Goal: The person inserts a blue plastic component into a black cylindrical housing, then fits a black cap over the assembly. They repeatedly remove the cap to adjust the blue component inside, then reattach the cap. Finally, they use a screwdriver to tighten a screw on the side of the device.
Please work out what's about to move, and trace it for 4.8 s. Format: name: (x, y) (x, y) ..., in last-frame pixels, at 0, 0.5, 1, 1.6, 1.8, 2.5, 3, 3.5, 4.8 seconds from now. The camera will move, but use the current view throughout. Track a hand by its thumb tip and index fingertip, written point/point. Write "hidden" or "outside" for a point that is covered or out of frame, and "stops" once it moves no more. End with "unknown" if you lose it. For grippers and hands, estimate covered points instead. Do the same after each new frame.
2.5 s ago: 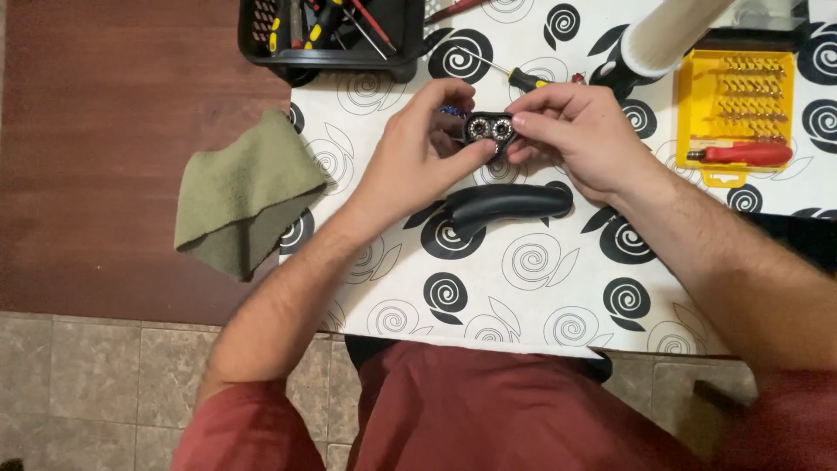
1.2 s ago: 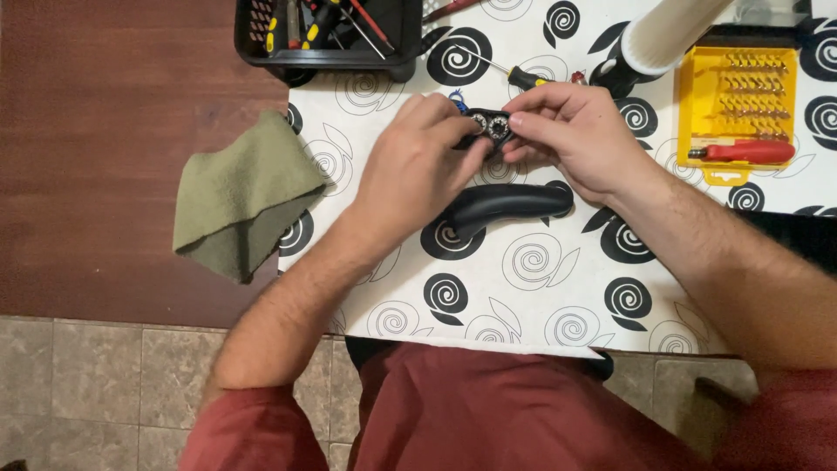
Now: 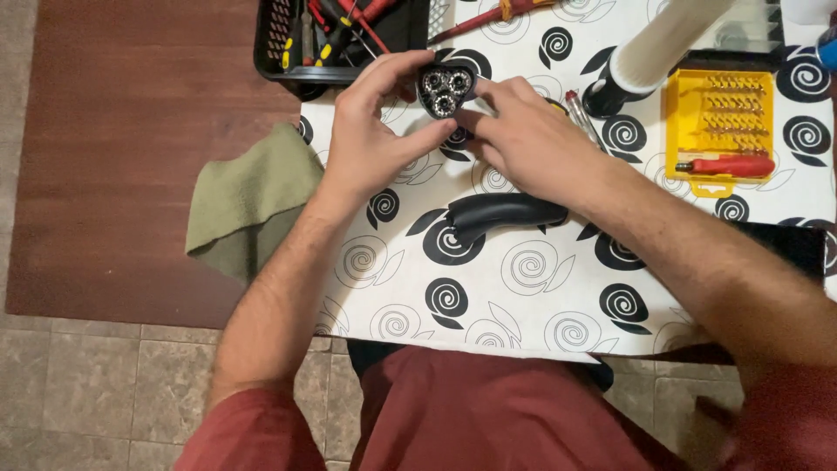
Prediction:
black triangular shaver head cap: (445, 89) (448, 95) (451, 99) (472, 116) (482, 127) (470, 130) (471, 130) (471, 131) (474, 137)
blue plastic three-ring retainer: hidden (498, 135) (503, 118) (535, 89) (537, 91) (532, 104) (482, 149) (482, 153) (493, 117)
left hand: (447, 118)/(434, 56) (454, 123)/(438, 62) (456, 126)/(441, 66) (479, 148)/(459, 86) (488, 162)/(469, 93) (493, 160)/(449, 115) (489, 159)/(454, 124) (490, 158)/(453, 127) (499, 161)/(457, 126)
right hand: (468, 149)/(465, 128) (513, 128)/(493, 113) (516, 122)/(512, 94) (544, 98)/(562, 65) (549, 100)/(571, 64) (534, 133)/(552, 72) (504, 154)/(504, 107) (506, 142)/(499, 136) (516, 112)/(522, 107)

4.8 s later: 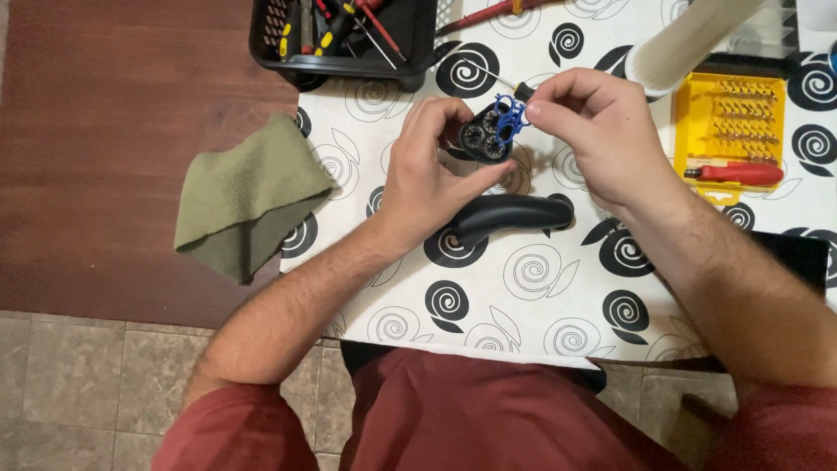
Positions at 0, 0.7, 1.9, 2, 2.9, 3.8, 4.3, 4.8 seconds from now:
black triangular shaver head cap: (485, 135) (484, 136) (489, 136) (490, 136) (498, 157) (497, 151) (495, 142) (494, 144)
blue plastic three-ring retainer: (509, 115) (499, 127) (486, 138) (487, 139) (494, 157) (497, 152) (495, 143) (495, 144)
left hand: (509, 161)/(468, 123) (508, 162)/(468, 126) (494, 162)/(471, 127) (495, 160)/(472, 127) (504, 174)/(483, 138) (520, 177)/(484, 137) (519, 170)/(475, 132) (519, 169)/(471, 137)
right hand: (528, 110)/(534, 106) (520, 116)/(524, 111) (486, 146)/(494, 129) (488, 146)/(496, 130) (502, 156)/(492, 136) (505, 134)/(502, 126) (509, 151)/(496, 113) (504, 155)/(498, 123)

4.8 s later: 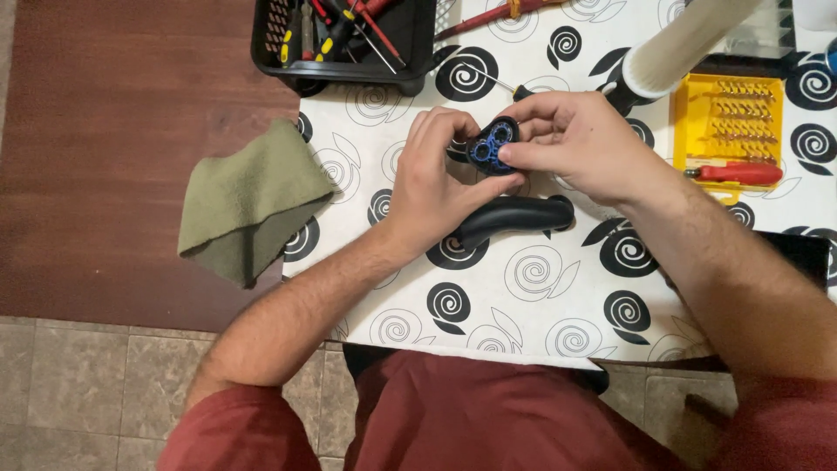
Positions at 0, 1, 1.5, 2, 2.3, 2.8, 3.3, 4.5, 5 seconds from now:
black triangular shaver head cap: (493, 147) (506, 159) (456, 94) (495, 131) (499, 136) (498, 143) (499, 142) (500, 135) (510, 153)
blue plastic three-ring retainer: (494, 147) (506, 160) (454, 94) (495, 131) (499, 138) (499, 147) (500, 150) (503, 132) (514, 153)
black electric shaver body: (511, 215) (511, 215) (507, 208) (598, 99) (586, 109) (567, 126) (565, 125) (578, 119) (590, 127)
left hand: (518, 171)/(470, 139) (514, 200)/(507, 112) (468, 125)/(437, 52) (508, 161)/(480, 83) (511, 163)/(484, 92) (514, 168)/(493, 101) (519, 174)/(492, 113) (514, 171)/(497, 113) (508, 174)/(514, 125)
right hand: (503, 157)/(497, 125) (529, 158)/(508, 143) (513, 229)/(476, 191) (585, 123)/(593, 61) (579, 132)/(588, 74) (561, 140)/(563, 97) (561, 138)/(564, 91) (579, 135)/(591, 77) (616, 127)/(598, 115)

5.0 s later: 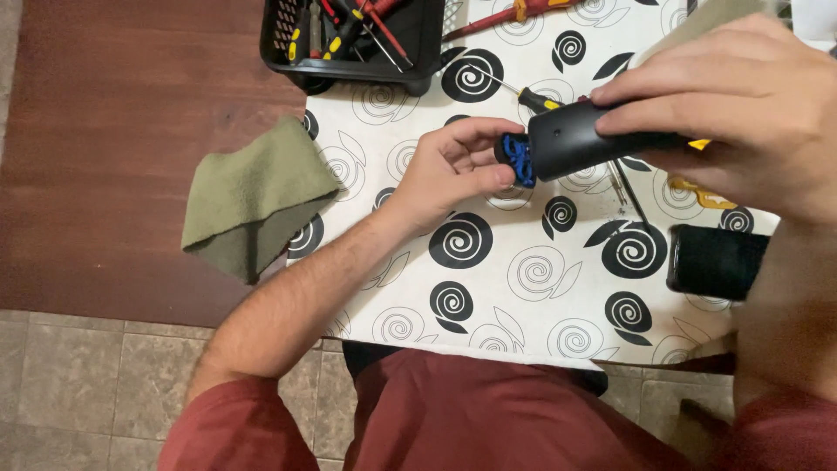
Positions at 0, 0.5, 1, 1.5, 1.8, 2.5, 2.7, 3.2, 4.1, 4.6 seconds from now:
black triangular shaver head cap: (514, 158) (512, 172) (502, 118) (495, 134) (486, 133) (473, 119) (472, 119) (482, 81) (503, 88) (508, 93)
black electric shaver body: (595, 135) (571, 156) (570, 108) (563, 119) (545, 121) (531, 118) (529, 119) (513, 143) (520, 142) (526, 137)
left hand: (511, 179)/(518, 131) (508, 178)/(525, 148) (494, 135)/(499, 105) (497, 148)/(490, 113) (490, 145)/(486, 116) (477, 139)/(489, 86) (483, 140)/(489, 88) (485, 120)/(461, 75) (487, 126)/(488, 87) (491, 132)/(488, 92)
right hand: (621, 135)/(602, 123) (614, 151)/(581, 146) (569, 117)/(569, 85) (558, 137)/(556, 84) (541, 149)/(541, 89) (522, 149)/(525, 96) (518, 152)/(523, 98) (514, 122)/(494, 104) (510, 138)/(521, 75) (508, 138)/(519, 87)

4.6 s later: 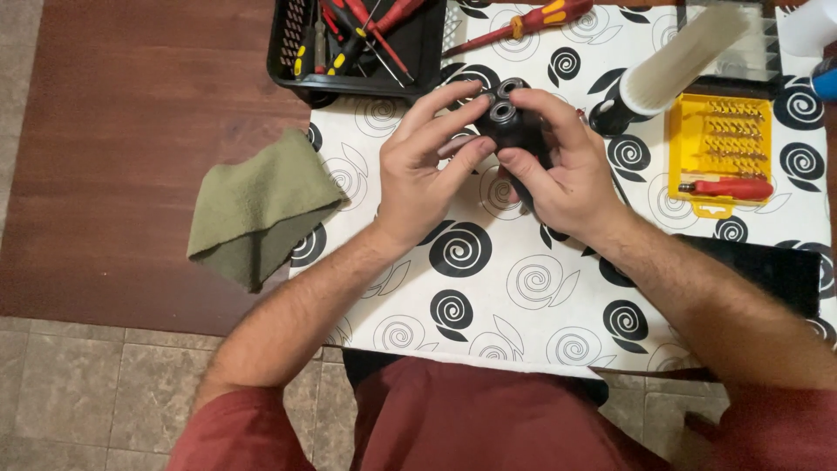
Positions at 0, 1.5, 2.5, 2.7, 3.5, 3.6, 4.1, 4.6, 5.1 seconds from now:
black triangular shaver head cap: (504, 105) (515, 107) (526, 134) (524, 134) (513, 139) (509, 136) (516, 155) (519, 159) (500, 124)
black electric shaver body: (521, 147) (477, 138) (489, 144) (488, 144) (474, 147) (467, 142) (479, 155) (481, 158) (457, 137)
left hand: (487, 142)/(484, 103) (506, 152)/(490, 80) (507, 168)/(493, 106) (508, 168)/(494, 105) (493, 166)/(495, 105) (487, 163)/(487, 99) (498, 169)/(500, 115) (504, 177)/(509, 120) (489, 164)/(475, 95)
right hand: (504, 148)/(514, 99) (512, 157)/(521, 88) (534, 163)/(533, 103) (534, 163)/(533, 100) (526, 154)/(524, 108) (510, 173)/(512, 96) (509, 181)/(504, 124) (516, 187)/(512, 130) (514, 190)/(514, 95)

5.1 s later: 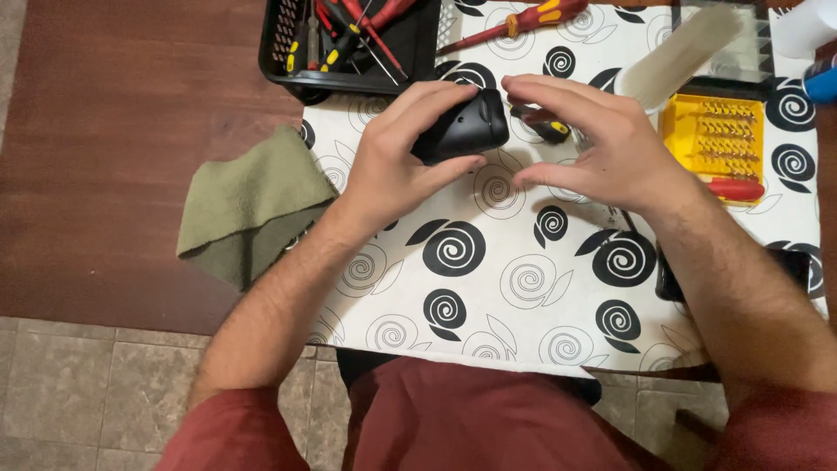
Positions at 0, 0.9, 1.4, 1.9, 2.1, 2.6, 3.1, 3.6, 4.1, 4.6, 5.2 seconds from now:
black triangular shaver head cap: (497, 118) (538, 130) (544, 120) (518, 140) (510, 154) (494, 173) (492, 177) (497, 194) hidden hidden hidden
blue plastic three-ring retainer: hidden (498, 131) (488, 120) (463, 100) (443, 86) (430, 90) (449, 118) (489, 164) (499, 173) (500, 167) (508, 174)
black electric shaver body: (454, 131) (469, 142) (461, 136) (448, 131) (433, 116) (424, 117) (433, 130) (466, 156) (471, 166) (474, 168) (476, 173)
left hand: (486, 159)/(472, 88) (481, 155)/(487, 100) (470, 155)/(471, 88) (449, 137)/(448, 66) (441, 126)/(430, 45) (434, 128)/(428, 56) (445, 149)/(449, 72) (471, 187)/(479, 113) (494, 194)/(491, 126) (498, 203)/(492, 126) (505, 210)/(495, 132)
right hand: (510, 185)/(511, 89) (516, 176)/(531, 92) (534, 162)/(555, 90) (515, 175)/(514, 107) (506, 187)/(494, 134) (490, 197)/(475, 161) (492, 175)/(495, 159) (515, 172)/(525, 135) (496, 178)/(507, 151) (509, 169)/(518, 148) (509, 195)/(513, 148)

